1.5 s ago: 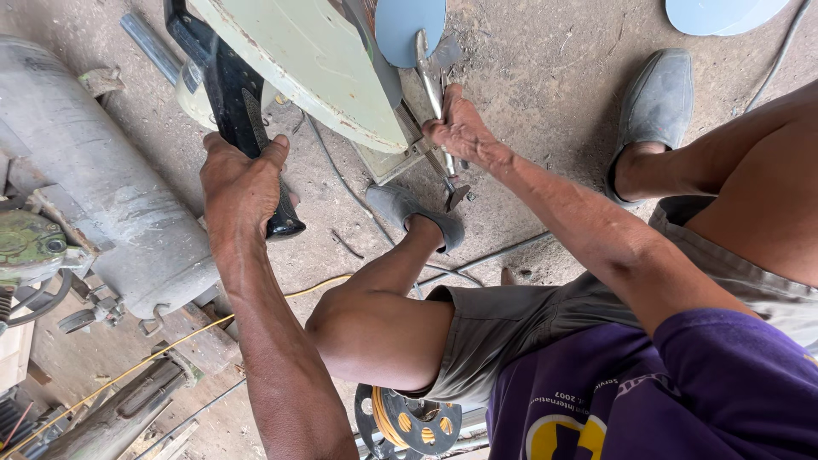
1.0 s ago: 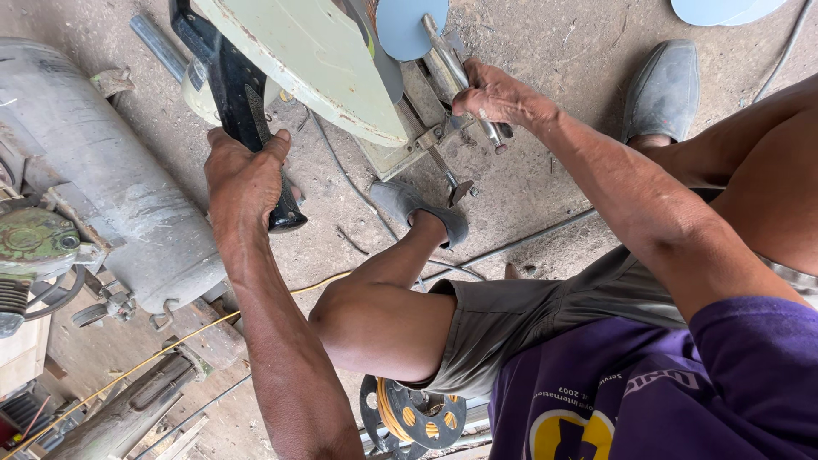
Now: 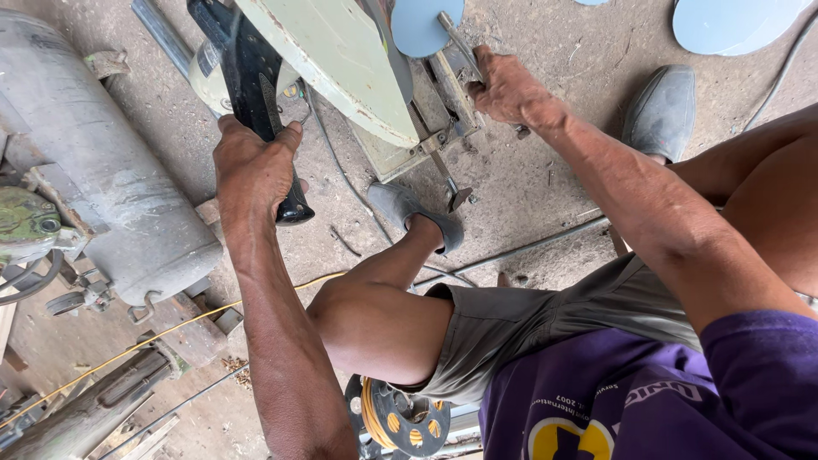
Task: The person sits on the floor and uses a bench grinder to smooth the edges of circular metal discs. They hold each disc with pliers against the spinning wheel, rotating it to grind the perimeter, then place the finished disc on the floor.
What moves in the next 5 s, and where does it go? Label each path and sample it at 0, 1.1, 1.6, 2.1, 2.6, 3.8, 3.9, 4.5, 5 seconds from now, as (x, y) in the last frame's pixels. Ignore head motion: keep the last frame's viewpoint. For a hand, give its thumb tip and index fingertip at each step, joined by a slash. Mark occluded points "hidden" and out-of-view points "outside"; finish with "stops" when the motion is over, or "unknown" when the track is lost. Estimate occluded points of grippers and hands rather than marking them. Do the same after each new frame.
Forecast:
light blue metal disc: (427, 22) (447, 37) (424, 10) (420, 10) (422, 20) (429, 40) (426, 38) (422, 38) (428, 42)
steel locking pliers: (476, 66) (529, 28) (490, 17) (450, 66) (458, 74) (505, 43) (506, 38) (499, 31) (501, 28)
right hand: (472, 87)/(472, 67) (527, 57)/(523, 33) (494, 36)/(488, 16) (457, 89)/(462, 42) (462, 94)/(463, 56) (504, 70)/(501, 55) (499, 62)/(498, 50) (471, 40)/(486, 50) unknown

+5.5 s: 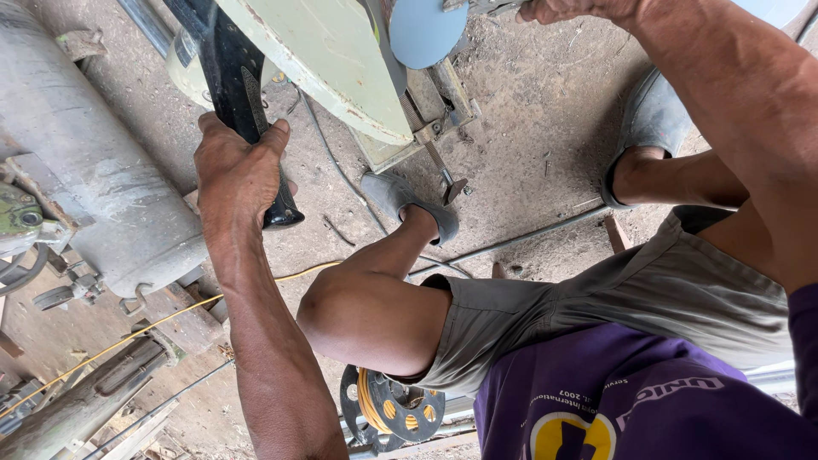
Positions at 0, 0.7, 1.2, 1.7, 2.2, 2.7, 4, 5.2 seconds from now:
light blue metal disc: (428, 28) (422, 18) (453, 7) outside (447, 1) outside (443, 4) (441, 9)
steel locking pliers: (501, 5) outside outside outside outside outside (478, 82) (447, 106)
left hand: (283, 125)/(243, 125) (299, 141)/(261, 141) (315, 132)/(272, 130) (273, 113)/(232, 119) (282, 117)/(242, 116) (284, 116)/(244, 120) (287, 134)/(244, 134) (288, 138)/(243, 138)
right hand: (509, 13)/(522, 15) (520, 15)/(531, 16) (523, 11)/(533, 11) outside outside outside (485, 110)/(485, 49) (445, 144)/(462, 72)

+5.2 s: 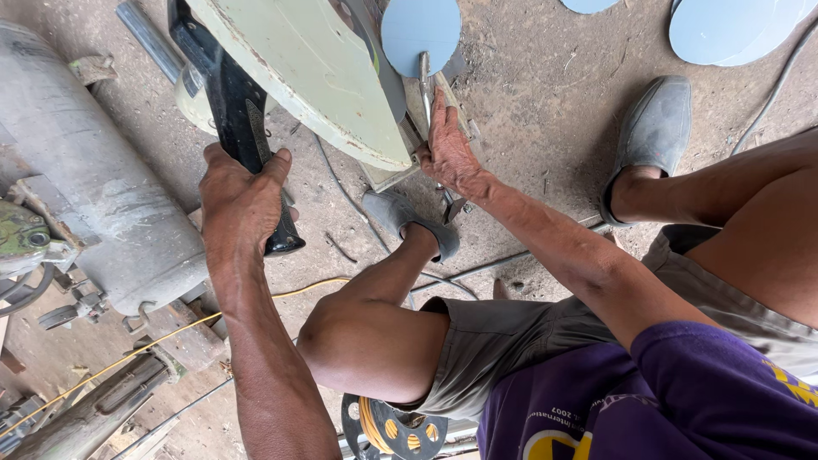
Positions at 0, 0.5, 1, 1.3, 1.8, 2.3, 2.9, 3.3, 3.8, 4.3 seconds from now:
light blue metal disc: (421, 32) (426, 49) (419, 34) (420, 38) (415, 41) (418, 48) (402, 30) (412, 37) (427, 67) (415, 44)
steel locking pliers: (431, 118) (435, 133) (432, 120) (439, 114) (431, 120) (437, 125) (426, 110) (436, 114) (456, 142) (459, 107)
right hand: (431, 153)/(443, 87) (437, 167)/(452, 104) (436, 153)/(444, 85) (439, 152)/(451, 87) (433, 157)/(442, 88) (447, 166)/(452, 98) (433, 152)/(436, 80) (448, 155)/(447, 86) (470, 172)/(462, 112) (462, 124)/(461, 86)

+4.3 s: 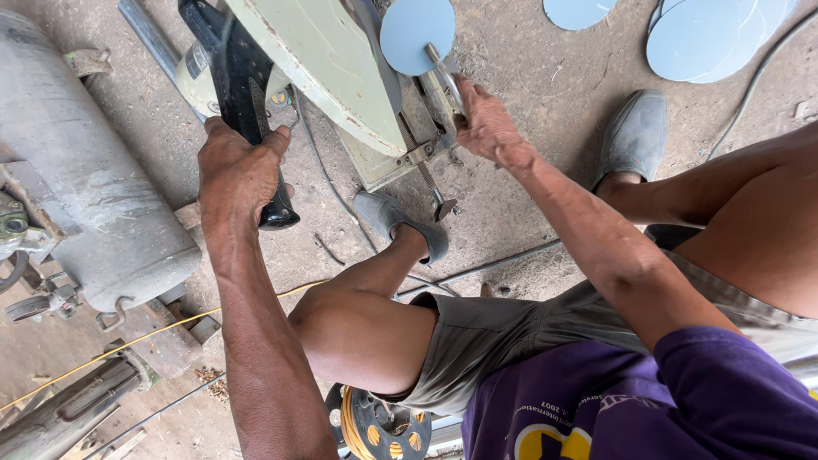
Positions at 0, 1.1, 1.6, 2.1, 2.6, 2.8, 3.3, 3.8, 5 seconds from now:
light blue metal disc: (417, 33) (419, 44) (428, 46) (415, 38) (420, 44) (422, 47) (417, 34) stops
steel locking pliers: (456, 97) (469, 100) (483, 87) (457, 72) (464, 78) (472, 76) (471, 56) (466, 53) (475, 42)
right hand: (459, 114)/(459, 77) (480, 124)/(461, 84) (496, 111)/(479, 81) (481, 100)/(470, 83) (484, 109)/(480, 85) (492, 108)/(486, 83) (497, 85)/(486, 61) (492, 88)/(482, 60) (482, 51)/(490, 35)

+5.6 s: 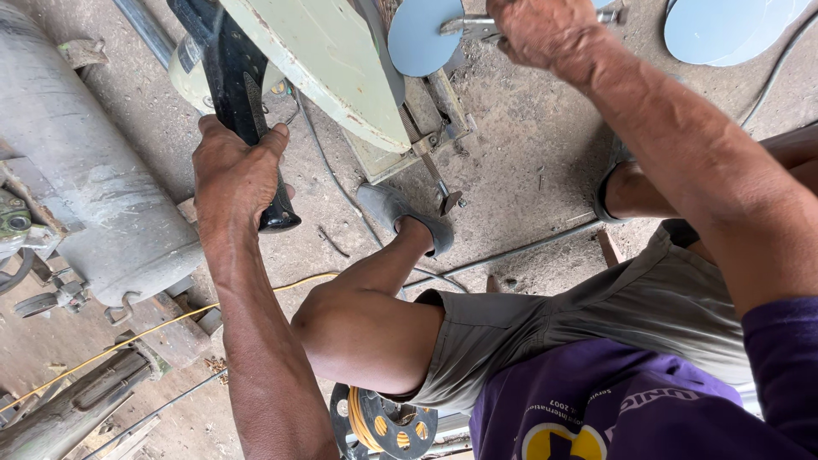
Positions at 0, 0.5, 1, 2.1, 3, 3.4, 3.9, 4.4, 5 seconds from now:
light blue metal disc: (426, 33) (427, 33) (429, 32) (428, 45) (417, 10) (433, 43) (414, 11) (416, 15) (427, 33)
steel locking pliers: (495, 23) (491, 18) (488, 12) (495, 17) (472, 8) (490, 31) (469, 22) (436, 88) (458, 98)

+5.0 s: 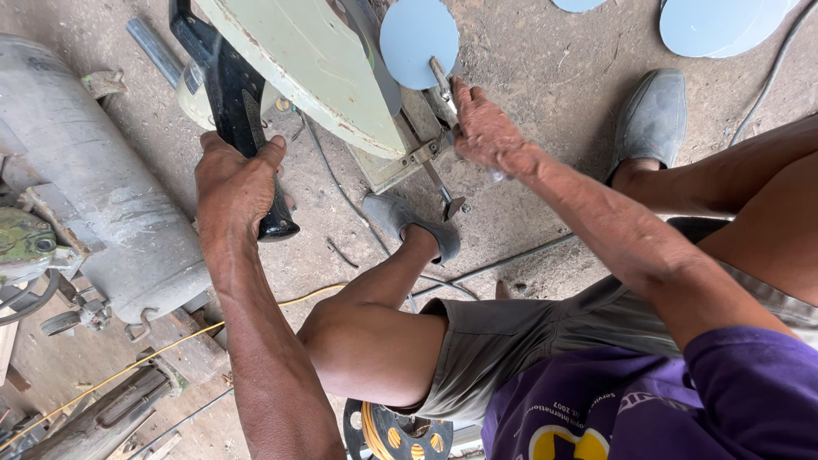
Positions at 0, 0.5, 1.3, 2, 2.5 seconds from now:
light blue metal disc: (419, 42) (404, 23) (414, 38) (420, 48) (421, 53)
steel locking pliers: (454, 105) (442, 59) (453, 76) (475, 59) (479, 55)
right hand: (468, 132)/(461, 82) (456, 86)/(448, 50) (473, 105)/(459, 70) (501, 76)/(474, 53) (502, 71)/(478, 50)

